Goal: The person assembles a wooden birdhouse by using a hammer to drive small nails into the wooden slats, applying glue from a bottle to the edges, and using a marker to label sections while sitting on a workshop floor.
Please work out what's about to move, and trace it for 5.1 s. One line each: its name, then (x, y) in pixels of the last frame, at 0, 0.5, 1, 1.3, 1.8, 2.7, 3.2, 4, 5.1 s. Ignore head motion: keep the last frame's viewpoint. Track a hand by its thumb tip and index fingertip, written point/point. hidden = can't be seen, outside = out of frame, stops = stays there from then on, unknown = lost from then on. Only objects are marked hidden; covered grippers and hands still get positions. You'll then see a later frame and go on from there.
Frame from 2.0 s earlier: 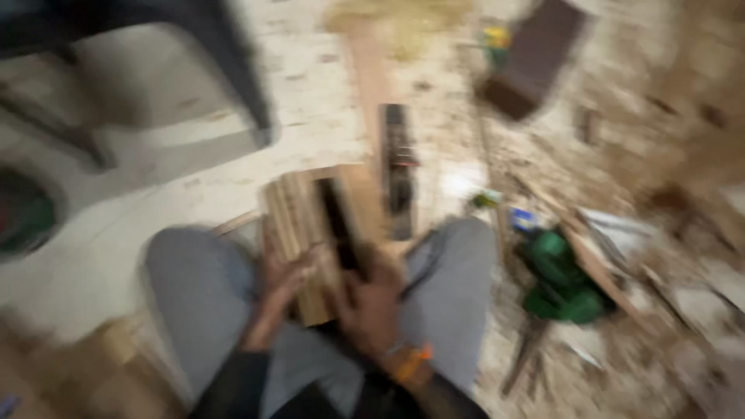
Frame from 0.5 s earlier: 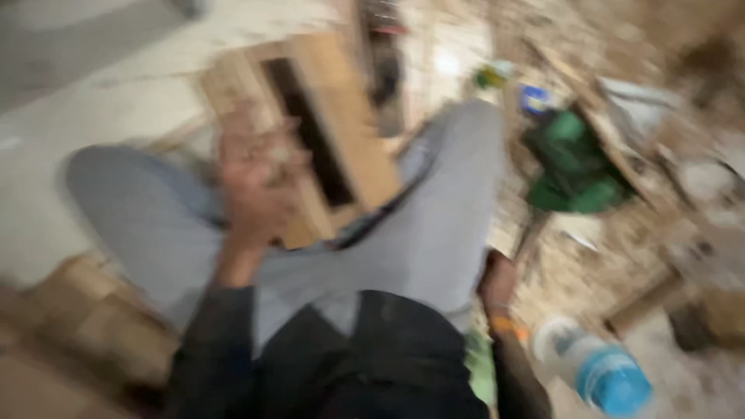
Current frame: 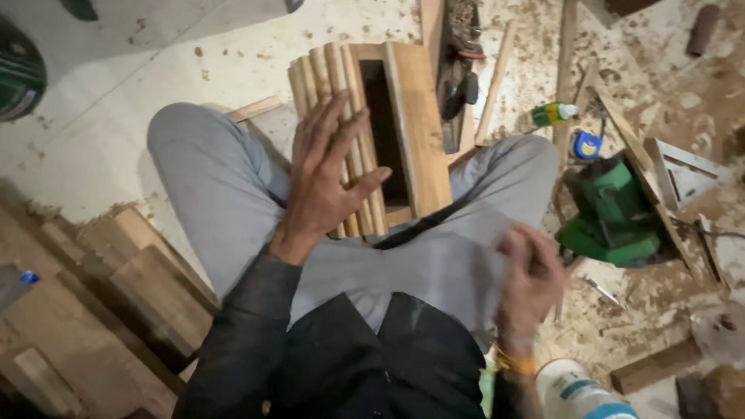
wooden-handled hammer: hidden hidden hidden hidden (581, 302) (403, 192) (453, 233) (432, 273) (539, 273)
rounded wooden slat: (364, 140) (364, 140) (364, 140) (374, 123) (367, 119) (362, 120) (357, 120) (362, 120) (353, 131)
left hand: (387, 171)/(364, 113) (412, 240)/(408, 218) (381, 209)/(385, 196) (392, 234)/(396, 223) (381, 233)/(388, 218) (375, 223)/(379, 210) (376, 229)/(382, 216) (380, 224)/(372, 205) (376, 240)/(374, 211)
right hand: (514, 237)/(516, 227) (416, 228)/(409, 231) (544, 293)/(548, 287) (500, 319)/(503, 306) (537, 345)/(541, 323) (384, 232)/(397, 211) (432, 280)/(439, 254) (432, 323)/(442, 276) (516, 302)/(542, 278)

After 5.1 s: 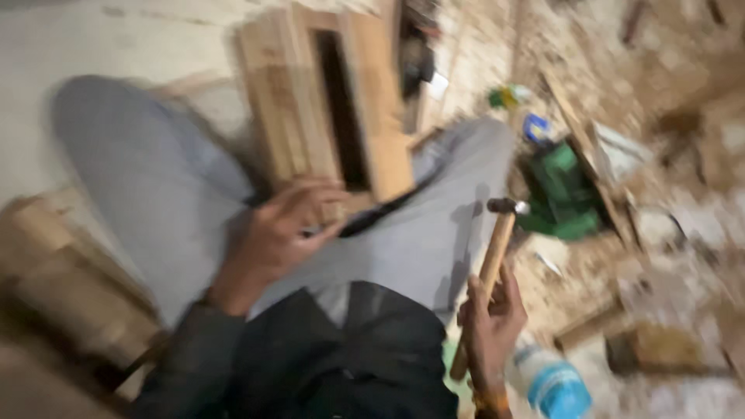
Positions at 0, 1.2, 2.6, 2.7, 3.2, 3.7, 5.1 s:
wooden-handled hammer: (494, 256) (500, 306) (500, 306) (500, 306) (500, 306) (500, 306) (530, 231)
rounded wooden slat: (317, 105) (361, 124) (354, 140) (357, 138) (363, 132) (357, 117) (356, 131)
small nail: hidden hidden (345, 102) (339, 83) (356, 1) outside (349, 10)
left hand: (339, 224)/(338, 194) (359, 218)/(376, 190) (340, 105)/(339, 89) (336, 91)/(337, 81) (348, 6)/outside (349, 10)/outside (347, 8)/outside
right hand: (473, 284)/(496, 261) (431, 377)/(430, 365) (350, 108)/(352, 94) (351, 110)/(355, 89) (351, 104)/(360, 86) (390, 138)/(403, 109) (453, 276)/(474, 251)

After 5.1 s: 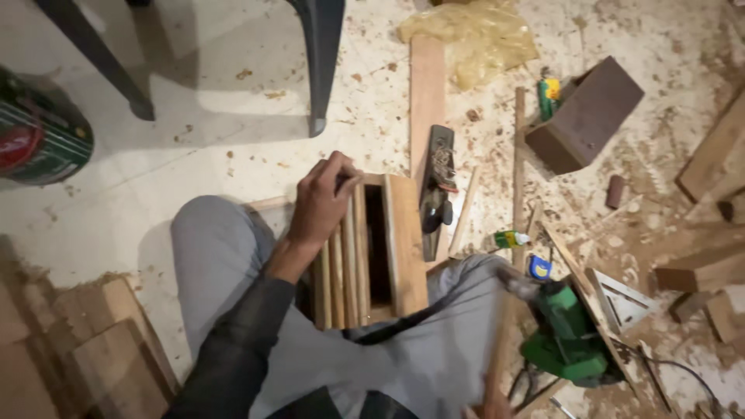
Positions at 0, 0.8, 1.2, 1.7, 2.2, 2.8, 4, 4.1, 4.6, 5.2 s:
wooden-handled hammer: (503, 332) (397, 227) (389, 239) (426, 267) (495, 340) hidden hidden hidden hidden hidden
small green and yellow glue bottle: (510, 239) (510, 239) (510, 239) (510, 239) (510, 239) (510, 239) (451, 258) (422, 258) (365, 236) (364, 234)
rounded wooden slat: (362, 247) (360, 254) (360, 256) (356, 248) (352, 250) (346, 254) (327, 283) (325, 285) (327, 295) (329, 296)
left hand: (359, 175)/(348, 167) (356, 185)/(345, 180) (352, 186)/(345, 177) (362, 211)/(336, 170) (356, 212)/(340, 170) (355, 214)/(341, 168) (322, 235)/(304, 200) (320, 237)/(302, 202) (329, 245)/(309, 215) (333, 243)/(310, 212)
right hand: (444, 383)/(461, 358) (404, 298)/(418, 262) (405, 298)/(416, 262) (416, 332)/(419, 316) (476, 399)/(500, 390) outside (446, 265)/(454, 249) (418, 264)/(429, 247) (363, 236)/(378, 226) (366, 233)/(377, 222)

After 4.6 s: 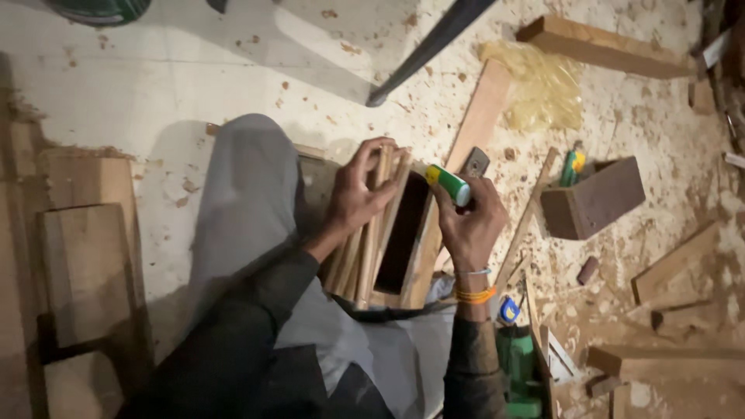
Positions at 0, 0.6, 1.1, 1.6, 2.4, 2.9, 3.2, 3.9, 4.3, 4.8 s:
small green and yellow glue bottle: (448, 184) (443, 183) (447, 183) (450, 187) (410, 298) (400, 300) (402, 300) (457, 311) (522, 331) (450, 354)
rounded wooden slat: (374, 227) (373, 228) (373, 228) (372, 226) (362, 202) (358, 202) (359, 202) (356, 200) (354, 187) (363, 191)
left hand: (395, 180)/(390, 143) (397, 180)/(391, 141) (394, 183)/(392, 143) (391, 180)/(388, 143) (374, 160)/(372, 120) (375, 159)/(371, 118) (374, 159)/(371, 119) (379, 154)/(368, 118) (371, 147)/(374, 113) (377, 153)/(381, 123)
right hand: (436, 184)/(454, 180) (436, 184)/(451, 178) (439, 183)/(453, 180) (441, 187)/(459, 186) (399, 301)/(412, 294) (391, 301)/(404, 293) (392, 303)/(404, 294) (457, 320)/(457, 308) (507, 335)/(519, 333) (438, 350)/(452, 356)

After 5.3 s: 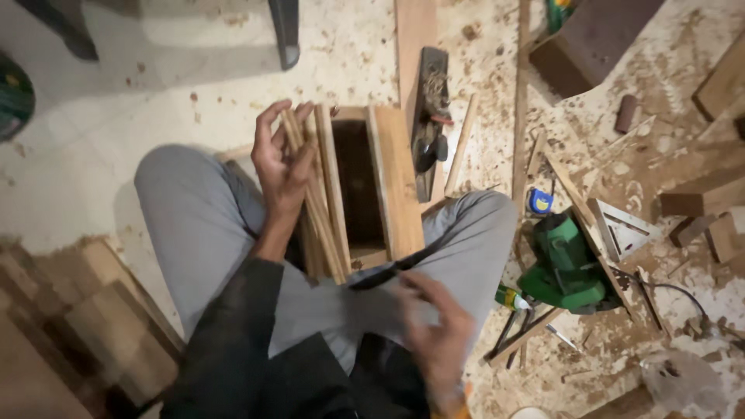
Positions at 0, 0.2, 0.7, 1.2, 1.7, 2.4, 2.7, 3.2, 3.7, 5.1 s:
rounded wooden slat: (314, 198) (306, 194) (358, 189) (337, 195) (337, 187) (333, 186) stops
left hand: (315, 140)/(287, 103) (308, 145)/(284, 105) (330, 148)/(288, 97) (339, 157)/(297, 107) (341, 154)/(309, 114) (337, 151)/(296, 106) (336, 150)/(294, 104) (338, 151)/(282, 96) (335, 150)/(282, 97) (340, 149)/(299, 114)
right hand: (404, 293)/(411, 274) (318, 247)/(326, 218) (357, 216)/(365, 184) (346, 219)/(347, 187) (347, 212)/(349, 183) (339, 213)/(344, 183) stops

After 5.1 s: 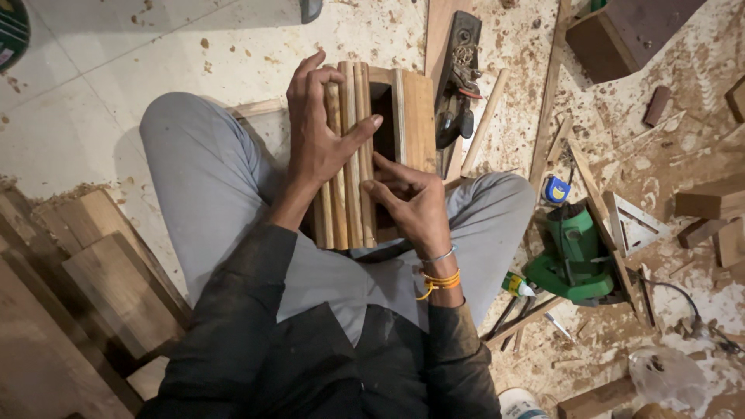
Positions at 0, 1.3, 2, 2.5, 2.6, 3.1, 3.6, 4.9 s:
wooden-handled hammer: hidden hidden hidden (493, 338) (527, 338) (489, 210) (414, 144) (404, 130)
rounded wooden slat: (365, 157) (365, 157) (366, 159) (362, 165) (365, 165) (366, 169) (363, 175) (361, 175)
left hand: (378, 121)/(339, 79) (377, 123)/(338, 80) (373, 126)/(336, 85) (370, 128)/(333, 88) (371, 127)/(332, 88) (373, 132)/(337, 91) (373, 132)/(335, 94) (371, 133)/(342, 96)
right hand: (367, 185)/(375, 156) (367, 185)/(376, 157) (508, 327)/(517, 319) (479, 348)/(487, 338) (508, 352)/(517, 343) (456, 288)/(487, 250) (414, 218)/(433, 178) (413, 208)/(428, 167)

